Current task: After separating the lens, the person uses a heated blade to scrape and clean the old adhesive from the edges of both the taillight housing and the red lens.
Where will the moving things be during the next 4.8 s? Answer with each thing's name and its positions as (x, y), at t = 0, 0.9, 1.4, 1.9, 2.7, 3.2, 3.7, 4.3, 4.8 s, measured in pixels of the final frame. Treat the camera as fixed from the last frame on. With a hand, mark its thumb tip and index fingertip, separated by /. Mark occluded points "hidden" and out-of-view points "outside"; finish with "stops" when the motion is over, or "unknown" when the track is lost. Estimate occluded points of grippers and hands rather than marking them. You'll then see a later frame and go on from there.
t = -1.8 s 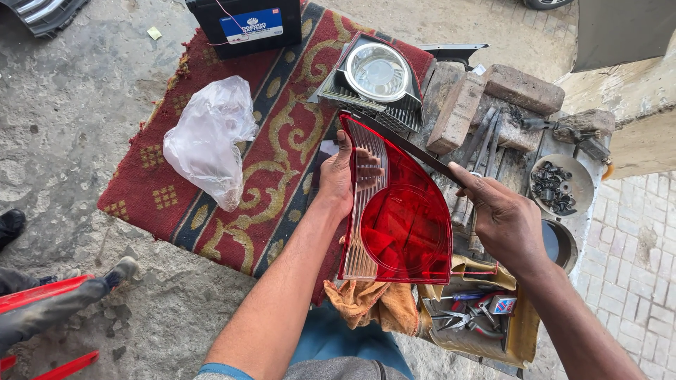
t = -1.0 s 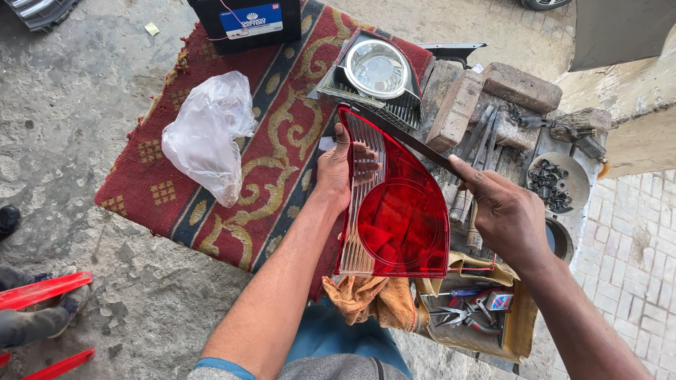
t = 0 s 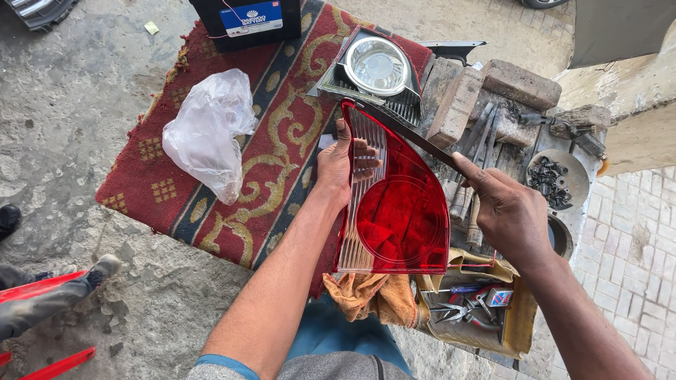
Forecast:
red and clear taillight lens: (390, 202) (389, 201) (389, 204) (390, 206) (387, 205) (381, 202) (381, 204) (383, 210) (378, 220)
long flat metal blade: (415, 138) (418, 141) (415, 139) (412, 137) (409, 136) (414, 136) (428, 145) (511, 137) (530, 151)
left hand: (336, 119)/(363, 147) (338, 119)/(364, 146) (342, 121)/(367, 149) (342, 120)/(367, 149) (342, 120)/(366, 149) (344, 120)/(363, 150) (355, 121)/(369, 149) (358, 131)/(370, 158) (346, 132)/(361, 165)
right hand: (480, 181)/(457, 158) (481, 186)/(461, 162) (473, 179)/(452, 157) (473, 175)/(454, 152) (474, 175)/(452, 152) (486, 174)/(457, 152) (499, 181)/(475, 157) (528, 191)/(532, 160) (512, 189)/(520, 168)

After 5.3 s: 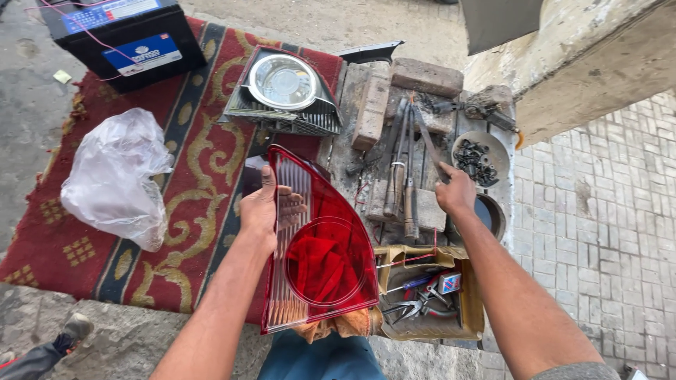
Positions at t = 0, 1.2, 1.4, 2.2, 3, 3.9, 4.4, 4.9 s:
red and clear taillight lens: (314, 248) (319, 246) (321, 249) (321, 249) (321, 254) (320, 262) (324, 254) (327, 243)
long flat metal blade: (429, 144) (412, 158) (412, 158) (412, 158) (412, 158) (439, 159) (460, 157) (368, 171)
left hand: (261, 166)/(287, 193) (291, 168)/(302, 195) (297, 168)/(306, 194) (297, 170)/(304, 196) (277, 170)/(297, 200) (261, 178)/(289, 206) (262, 172)/(292, 198) (262, 166)/(293, 190)
right hand: (438, 184)/(439, 164) (367, 164)/(367, 158) (325, 175)/(328, 165) (324, 169)/(328, 170) (380, 168)/(384, 170) (430, 192)/(436, 183) (451, 178)/(450, 168) (408, 207)/(399, 181)

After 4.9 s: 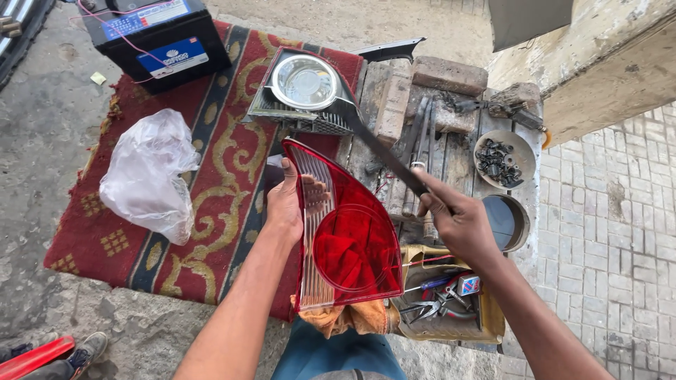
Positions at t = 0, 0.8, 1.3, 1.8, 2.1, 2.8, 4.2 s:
red and clear taillight lens: (343, 234) (339, 231) (337, 231) (336, 230) (335, 228) stops
long flat metal blade: (386, 155) (328, 187) (327, 189) (327, 187) (328, 188) (331, 192) (339, 191)
right hand: (426, 199)/(417, 173) (411, 215)/(396, 193) (412, 215)/(397, 193) (414, 212)/(397, 190) (414, 212)/(398, 190) (418, 213)/(399, 190) (420, 214)/(403, 194)

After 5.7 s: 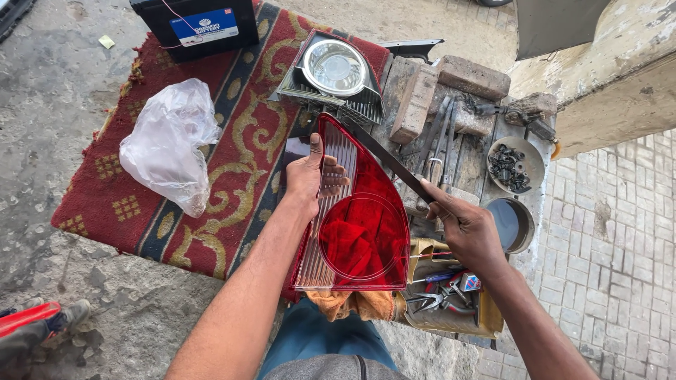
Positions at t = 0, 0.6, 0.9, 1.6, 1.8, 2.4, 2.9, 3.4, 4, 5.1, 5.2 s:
red and clear taillight lens: (353, 216) (352, 216) (349, 216) (346, 215) (344, 216) (344, 217) (342, 227) (335, 245) (337, 235) (334, 228) (334, 228)
long flat metal blade: (392, 163) (387, 162) (388, 162) (392, 162) (391, 166) (402, 179) (474, 156) (461, 156) (458, 163) stops
left hand: (312, 131)/(334, 164) (313, 132)/(334, 163) (314, 131)/(334, 163) (314, 128)/(333, 162) (313, 128)/(332, 162) (318, 129)/(333, 163) (305, 138)/(324, 169) (296, 147)/(316, 179) (304, 137)/(324, 170) (303, 128)/(321, 163) (303, 128)/(321, 163)
right hand: (435, 205)/(425, 181) (434, 207)/(425, 184) (436, 207)/(426, 183) (440, 205)/(429, 181) (439, 206)/(426, 182) (447, 221)/(436, 197) (477, 186)/(479, 166) (460, 190)/(470, 175) (434, 216)/(451, 198) (433, 211)/(448, 192) (433, 212)/(447, 192)

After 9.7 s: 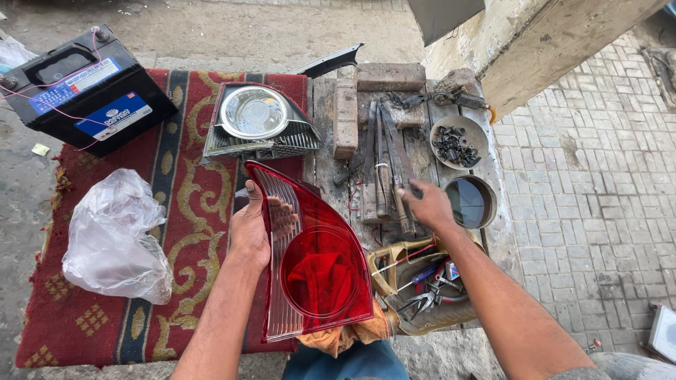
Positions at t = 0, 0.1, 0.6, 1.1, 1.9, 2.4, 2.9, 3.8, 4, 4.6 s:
red and clear taillight lens: (309, 260) (308, 257) (310, 251) (315, 235) (311, 235) (311, 235) (308, 234) stops
long flat metal blade: (400, 152) (399, 151) (406, 143) (351, 179) (338, 187) (337, 186) (337, 183) (335, 186) (336, 188) (340, 189)
left hand: (247, 181)/(278, 203) (247, 178)/(277, 202) (248, 173)/(278, 198) (245, 165)/(279, 187) (239, 167)/(275, 188) (239, 168)/(275, 188) (238, 166)/(275, 187) stops
right hand: (397, 192)/(407, 183) (406, 180)/(418, 172) (415, 172)/(415, 161) (400, 209)/(387, 187) (390, 215)/(374, 194) (389, 215)/(373, 193) (391, 214)/(374, 193) (387, 214)/(370, 194) (388, 215)/(372, 193) (391, 217)/(377, 196)

